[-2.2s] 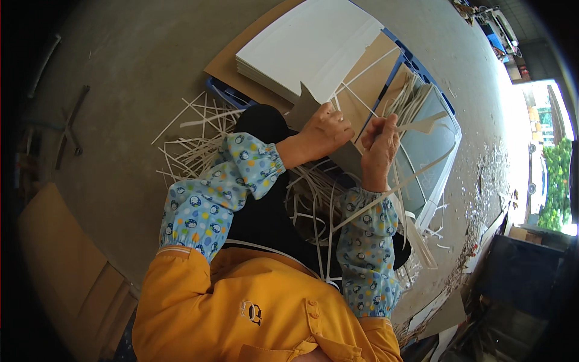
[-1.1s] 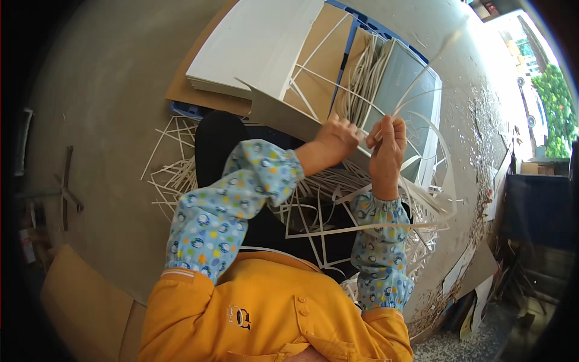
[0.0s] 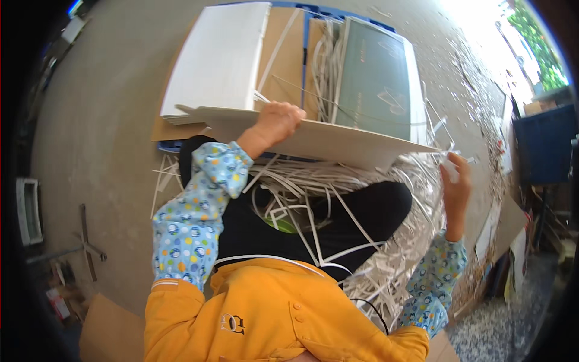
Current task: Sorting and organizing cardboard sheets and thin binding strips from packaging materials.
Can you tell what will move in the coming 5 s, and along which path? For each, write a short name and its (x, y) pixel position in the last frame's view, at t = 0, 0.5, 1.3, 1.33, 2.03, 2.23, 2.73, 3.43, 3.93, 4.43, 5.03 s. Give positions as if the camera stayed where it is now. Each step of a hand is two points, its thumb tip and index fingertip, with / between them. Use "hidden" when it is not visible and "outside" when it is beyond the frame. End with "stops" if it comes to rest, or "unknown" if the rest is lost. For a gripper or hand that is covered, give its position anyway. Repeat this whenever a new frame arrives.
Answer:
die-cut cardboard sheets with white backs: (308, 138) (286, 137) (281, 112) (272, 105) outside outside (261, 48) (190, 56) (196, 57) (199, 50) (208, 65)
left hand: (294, 123)/(293, 122) (200, 100)/(171, 95) (188, 90)/(182, 85) (180, 87)/(174, 82) (290, 134)/(296, 126) (277, 115)/(297, 112) (205, 103)/(207, 91) (196, 113)/(193, 111) (181, 122)/(170, 124) (162, 115)/(158, 115) (167, 122)/(159, 117)
right hand: (443, 169)/(452, 158) (332, 132)/(339, 133) (356, 115)/(365, 117) (363, 109)/(373, 112) outside outside outside (252, 104)/(259, 88) (260, 101)/(272, 84) (259, 114)/(266, 115) (321, 147)/(320, 146)

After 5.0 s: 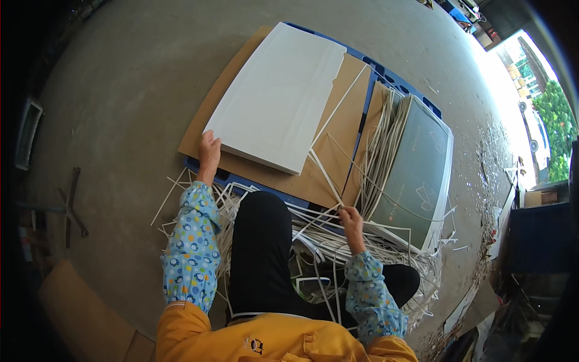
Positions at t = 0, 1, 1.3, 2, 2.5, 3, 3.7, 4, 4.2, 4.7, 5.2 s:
green printed cardboard sheets with white backs: (414, 172) (414, 172) (414, 172) (414, 172) (414, 172) (413, 176) (421, 174) (411, 176) (391, 182) stops
left hand: (218, 138)/(211, 130) (326, 237)/(328, 233) (327, 240)/(327, 238) (318, 243)/(318, 236) (318, 242)/(319, 236) unknown
right hand: (343, 210)/(342, 209) (362, 246)/(365, 245) (379, 228)/(376, 229) (390, 226)/(385, 224) (393, 227)/(392, 227) (397, 227)/(394, 227) (413, 220)/(410, 221) (400, 211)/(400, 215) (351, 225)/(347, 227) (396, 241)/(394, 242) (404, 249)/(403, 252)

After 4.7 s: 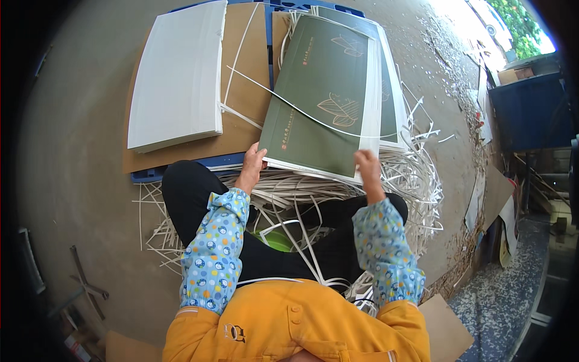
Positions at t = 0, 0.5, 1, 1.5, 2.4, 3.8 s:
green printed cardboard sheets with white backs: (324, 96) (330, 95) (326, 90) (302, 96) (191, 146) (256, 153)
left hand: (265, 150)/(265, 142) (273, 156)/(275, 146) (306, 166)/(311, 139) (234, 142)/(240, 129) (85, 172)/(76, 162) (171, 167)/(170, 156)
right hand: (357, 153)/(357, 154) (374, 157)/(375, 160) (367, 136)/(368, 131) (359, 135)/(376, 123) (317, 171)/(341, 170) (337, 153)/(351, 148)

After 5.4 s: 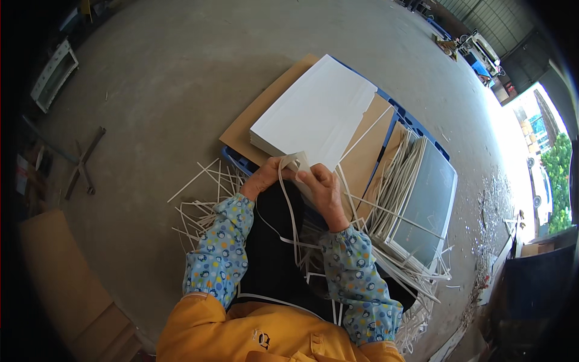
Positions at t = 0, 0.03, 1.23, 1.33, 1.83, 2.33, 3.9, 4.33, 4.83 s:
green printed cardboard sheets with white backs: (348, 226) (349, 229) (343, 226) (340, 220) (354, 232) (365, 229) (457, 186) (440, 212) (397, 205)
bunch of thin white trim strips: (295, 163) (298, 163) (327, 152) (317, 159) (319, 219) (453, 305) hidden hidden hidden
left hand: (298, 174)/(300, 166) (299, 174)/(301, 165) (286, 180)/(287, 184) (289, 195)/(284, 187) (327, 203)/(324, 203) (330, 187)/(327, 184) (415, 141)/(413, 136) (432, 177)/(432, 166) (350, 140)/(340, 85)
right hand: (305, 173)/(310, 181) (306, 173)/(310, 181) (339, 167)/(335, 176) (326, 177)/(323, 186) (308, 242)/(315, 241) (447, 328)/(448, 329) (408, 282)/(409, 280) (491, 254)/(509, 251) (474, 242)/(478, 248)

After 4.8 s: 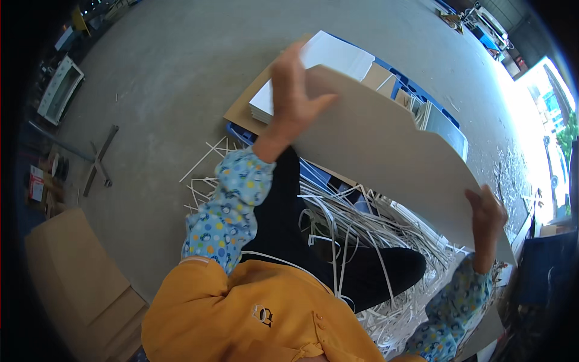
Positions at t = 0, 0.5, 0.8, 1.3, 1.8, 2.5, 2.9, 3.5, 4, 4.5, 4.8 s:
green printed cardboard sheets with white backs: (389, 156) (430, 149) (424, 132) (390, 136) (391, 73) (359, 100) (341, 61) (321, 91) stops
left hand: (330, 94)/(308, 48) (354, 164)/(346, 156) (368, 177)/(365, 183) (362, 195)/(360, 203) (362, 163)/(375, 166) (288, 86)/(291, 77) (280, 85)/(275, 77) (284, 118)/(283, 120) (268, 118)/(253, 112) (260, 109)/(254, 106) (261, 110)/(255, 105)
right hand: (473, 190)/(478, 198) (499, 196)/(502, 194) (468, 160)/(470, 164) (431, 143)/(438, 140) (438, 84)/(439, 86) (415, 83)/(417, 82) (388, 84)/(389, 80) (340, 137)/(349, 130) (342, 142)/(352, 137) (326, 150)/(335, 151) (379, 180)/(381, 180)

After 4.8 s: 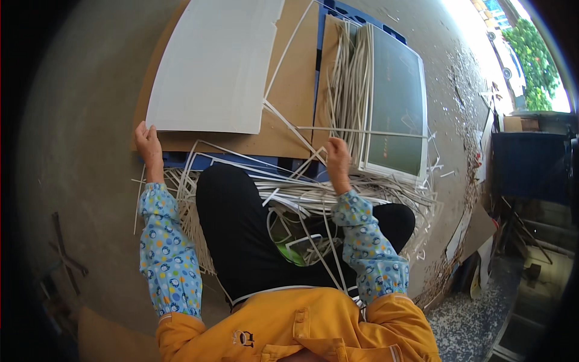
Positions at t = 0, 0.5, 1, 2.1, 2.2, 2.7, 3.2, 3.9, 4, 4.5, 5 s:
green printed cardboard sheets with white borders: (395, 101) (395, 101) (395, 101) (401, 113) (401, 111) (401, 113) (401, 111) (403, 115) (385, 113) (362, 111) (379, 134)
left hand: (151, 125)/(144, 121) (241, 123)/(245, 115) (281, 156)/(281, 152) (285, 165)/(283, 159) (285, 166)/(283, 159) (289, 169)/(286, 161) (352, 149)/(351, 151) (331, 119)/(331, 114) (304, 121)/(302, 117) (287, 132)/(286, 129) (319, 170)/(328, 160)
right hand: (328, 142)/(330, 140) (366, 163)/(365, 163) (368, 159)/(365, 159) (377, 159)/(372, 157) (379, 157)/(373, 156) (376, 160)/(373, 160) (377, 162)/(376, 162) (396, 165)/(390, 167) (393, 165)/(391, 166) (371, 169)/(363, 175) (360, 171)/(357, 165)

